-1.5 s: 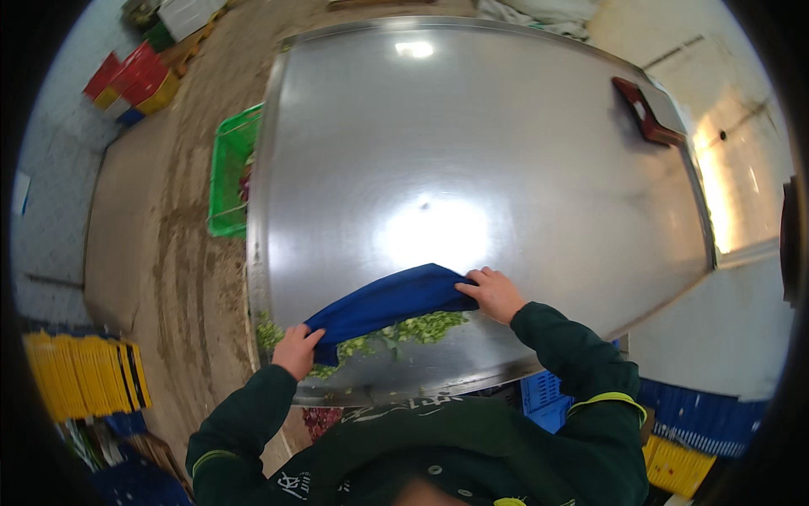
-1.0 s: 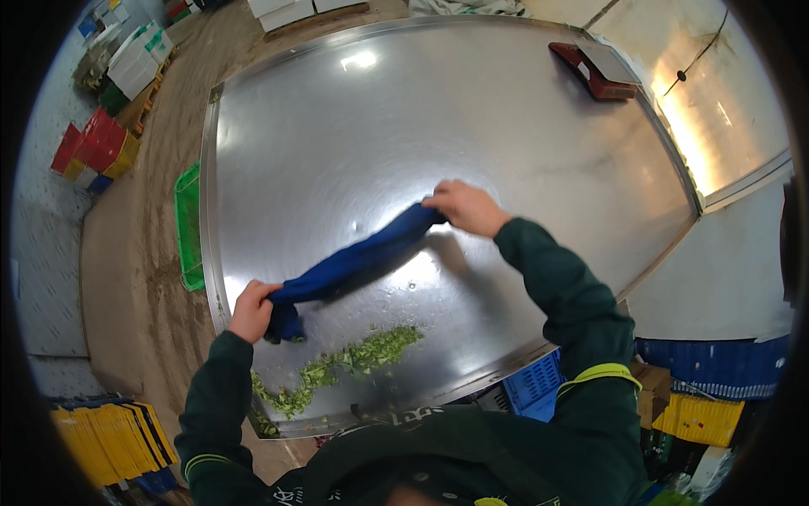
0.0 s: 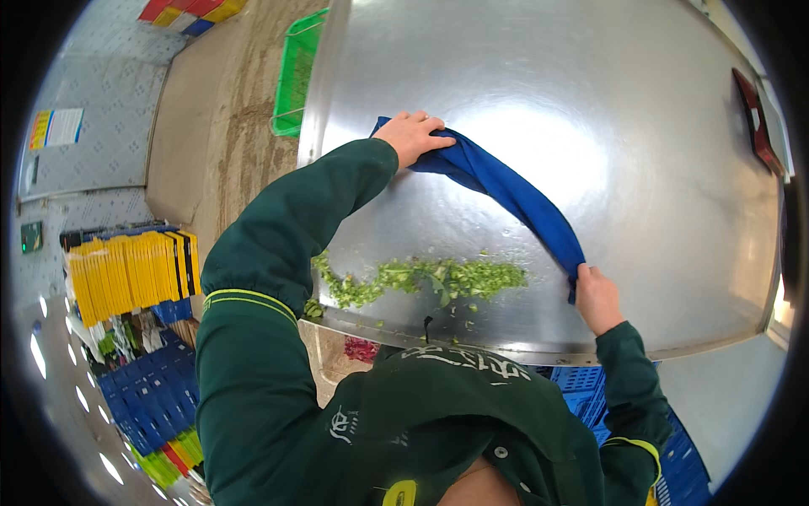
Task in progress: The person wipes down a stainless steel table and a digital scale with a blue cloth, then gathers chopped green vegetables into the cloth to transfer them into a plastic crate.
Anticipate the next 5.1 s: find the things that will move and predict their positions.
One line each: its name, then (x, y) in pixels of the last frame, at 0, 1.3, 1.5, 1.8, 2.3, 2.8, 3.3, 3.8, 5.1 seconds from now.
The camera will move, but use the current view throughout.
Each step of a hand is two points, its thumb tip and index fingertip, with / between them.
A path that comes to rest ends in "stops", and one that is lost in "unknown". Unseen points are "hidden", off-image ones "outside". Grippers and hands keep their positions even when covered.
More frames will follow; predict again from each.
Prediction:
blue cloth: (508, 187) (420, 273) (420, 279) (417, 280) (412, 274) (417, 280) (410, 280) (388, 273) (250, 240)
pile of chopped green vegetables: (423, 277) (436, 296) (432, 300) (425, 301) (414, 296) (418, 301) (416, 302) (395, 303) (289, 256)
left hand: (425, 143)/(451, 140) (342, 304)/(353, 280) (341, 301)/(350, 282) (334, 299)/(344, 283) (328, 283)/(330, 274) (336, 303)/(335, 292) (337, 309)/(339, 277) (337, 307)/(340, 281) (269, 284)/(258, 256)
right hand: (583, 281)/(584, 278) (537, 288)/(530, 283) (531, 304)/(525, 296) (532, 313)/(524, 300) (527, 311)/(519, 293) (517, 335)/(516, 314) (501, 338)/(502, 309) (432, 327)/(431, 305) (286, 275)/(279, 260)

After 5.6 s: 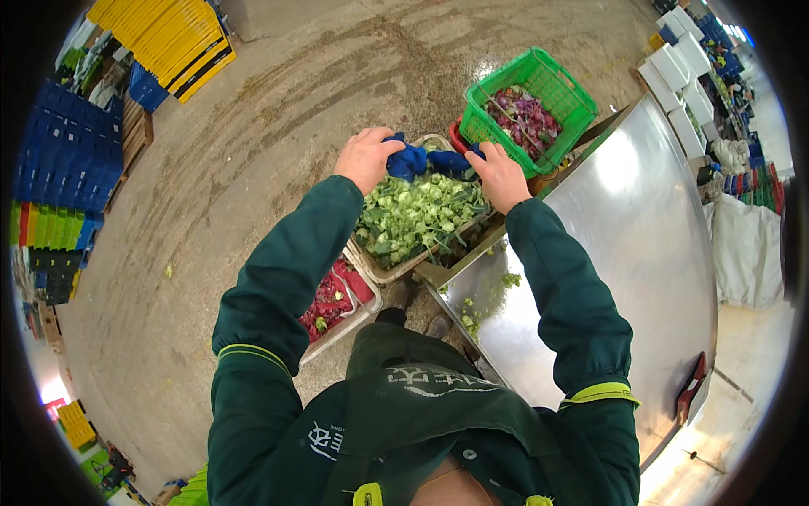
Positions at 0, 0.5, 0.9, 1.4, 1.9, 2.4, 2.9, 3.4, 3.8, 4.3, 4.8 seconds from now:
blue cloth: (420, 161) (412, 160) (405, 169) (383, 170) (435, 177) (402, 180) (405, 191) (576, 162) (729, 230) (606, 259) (562, 245)
left hand: (385, 153)/(401, 144) (358, 157)/(366, 145) (390, 147)/(396, 139) (368, 141)/(372, 134) (402, 169)/(403, 169) (399, 153)/(403, 145) (370, 167)/(369, 162) (583, 77)/(583, 72) unknown
right hand: (487, 172)/(472, 156) (481, 163)/(478, 159) (484, 172)/(476, 162) (532, 268)/(531, 258) (538, 318)/(538, 308) (536, 336)/(536, 327) (529, 338)/(529, 328) (522, 295)/(555, 250) (635, 299)/(642, 273) (611, 289)/(614, 280) (564, 285)/(564, 270)

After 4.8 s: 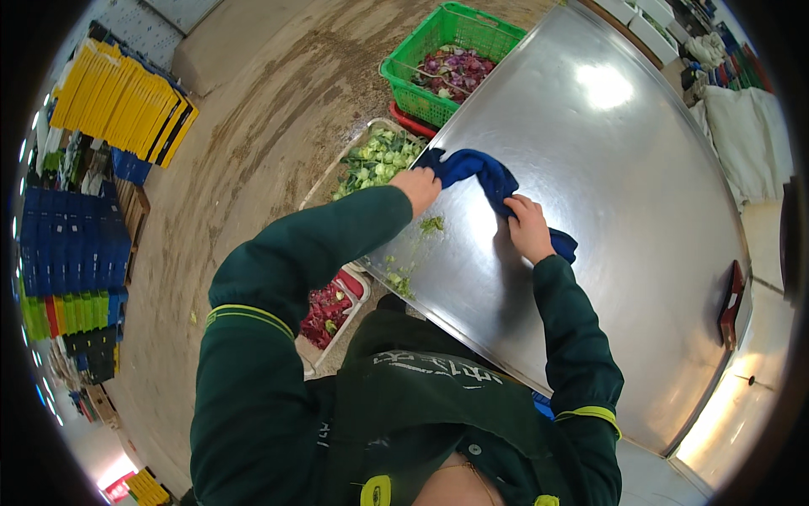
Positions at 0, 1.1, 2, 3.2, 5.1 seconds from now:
blue cloth: (493, 175) (437, 212) (439, 220) (453, 278) (437, 277)
small bunch of green vegetable bits: (413, 253) (414, 252) (408, 273) (412, 284) (410, 287)
left hand: (421, 195)/(431, 185) (399, 271)/(400, 252) (399, 272)/(391, 231) (398, 268)/(407, 247) (395, 272)/(405, 251)
right hand: (514, 218)/(507, 201) (482, 239)/(471, 224) (474, 249)/(466, 227) (508, 279)/(507, 266) (471, 327)/(485, 308)

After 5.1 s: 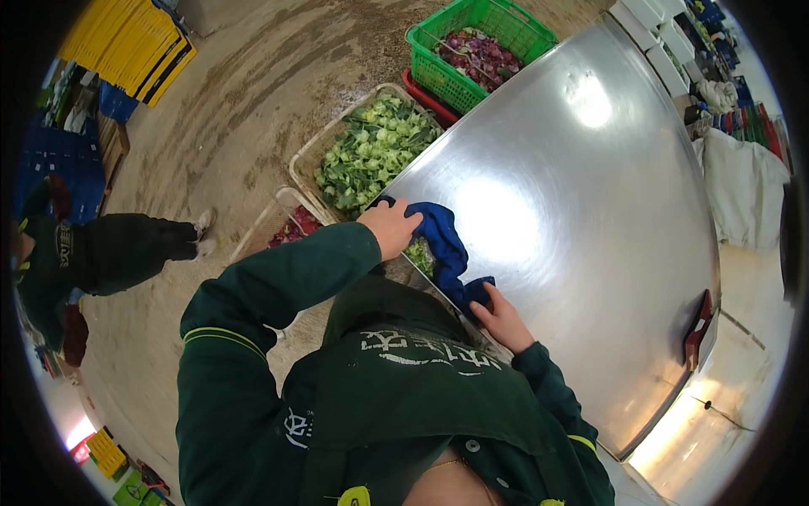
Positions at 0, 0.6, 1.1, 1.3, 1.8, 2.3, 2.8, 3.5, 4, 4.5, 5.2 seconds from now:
blue cloth: (446, 250) (442, 227) (408, 152) (371, 112) (361, 106) (375, 113) (497, 150) (413, 207) (432, 260) (441, 265) (427, 266)
small bunch of green vegetable bits: (421, 256) (423, 257) (394, 189) hidden hidden hidden hidden hidden hidden hidden hidden
left hand: (405, 239)/(417, 218) (423, 241)/(433, 222) (384, 166)/(395, 144) (351, 133)/(355, 121) (330, 120)/(328, 112) (341, 119)/(340, 113) (452, 137)/(446, 129) (400, 229)/(407, 196) (422, 277)/(426, 251) (434, 281)/(431, 259) (406, 251)/(401, 234)
right hand: (473, 305)/(485, 288) (447, 237)/(441, 235) (413, 169)/(408, 154) (382, 138)/(386, 117) (408, 111)/(398, 100) (418, 116)/(408, 105) (551, 152)/(538, 138) (426, 226)/(419, 202) (452, 275)/(441, 258) (444, 287)/(450, 257) (428, 282)/(441, 250)

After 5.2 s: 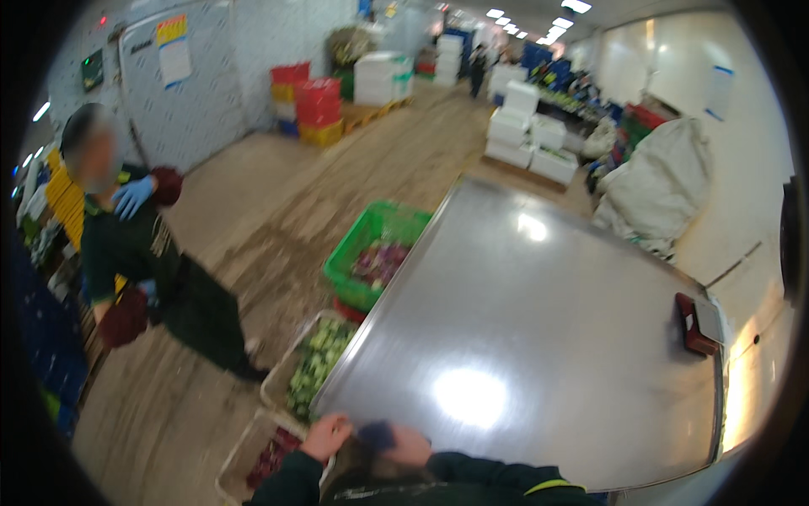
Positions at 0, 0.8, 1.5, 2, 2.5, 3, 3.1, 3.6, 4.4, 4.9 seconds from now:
blue cloth: (375, 438) (295, 406) (398, 428) (471, 453) (354, 418) (286, 406) (288, 408) (476, 407) (349, 394) (333, 422)
left hand: (353, 429)/(348, 420) (244, 461)/(247, 456) (268, 468)/(271, 462) (293, 468)/(296, 463) (280, 485)/(282, 481) (266, 482)/(269, 479) (269, 480)/(272, 477) (285, 473)/(288, 468) (273, 489)/(274, 485) (274, 480)/(276, 476)
right hand: (380, 448)/(384, 425) (290, 422)/(306, 410) (406, 427)/(405, 424) (474, 456)/(484, 453) (346, 422)/(351, 417) (281, 413)/(293, 405) (288, 415)/(300, 408) (470, 411)/(481, 403) (346, 399)/(355, 393) (331, 432)/(338, 420)

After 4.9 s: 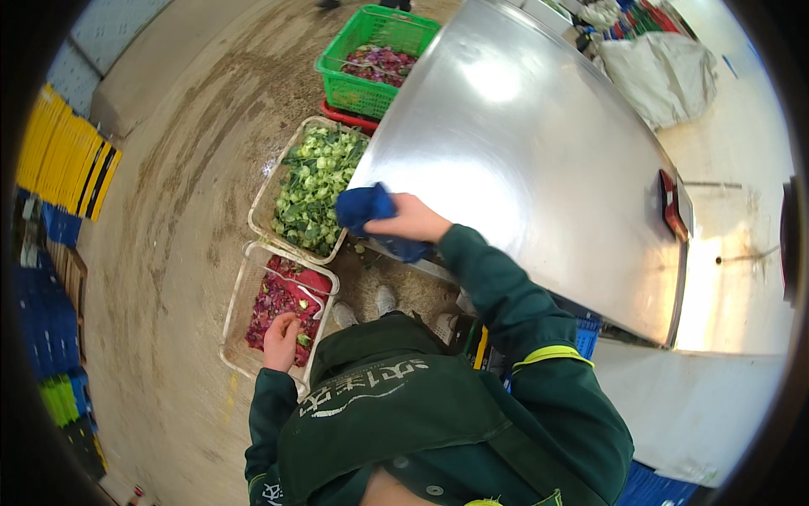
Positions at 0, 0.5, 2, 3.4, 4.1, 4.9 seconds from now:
blue cloth: (370, 214) (438, 262) (308, 203) (312, 153) (313, 134) (316, 150)
left hand: (295, 322)/(295, 315) (307, 312)/(309, 306) (281, 316)/(286, 312) (292, 139)/(293, 131) (295, 100)/(296, 99) (252, 332)/(253, 328)
right hand: (373, 225)/(373, 211) (449, 273)/(443, 259) (302, 206)/(307, 197) (395, 172)/(393, 173) (337, 141)/(332, 112) (308, 134)/(306, 128)

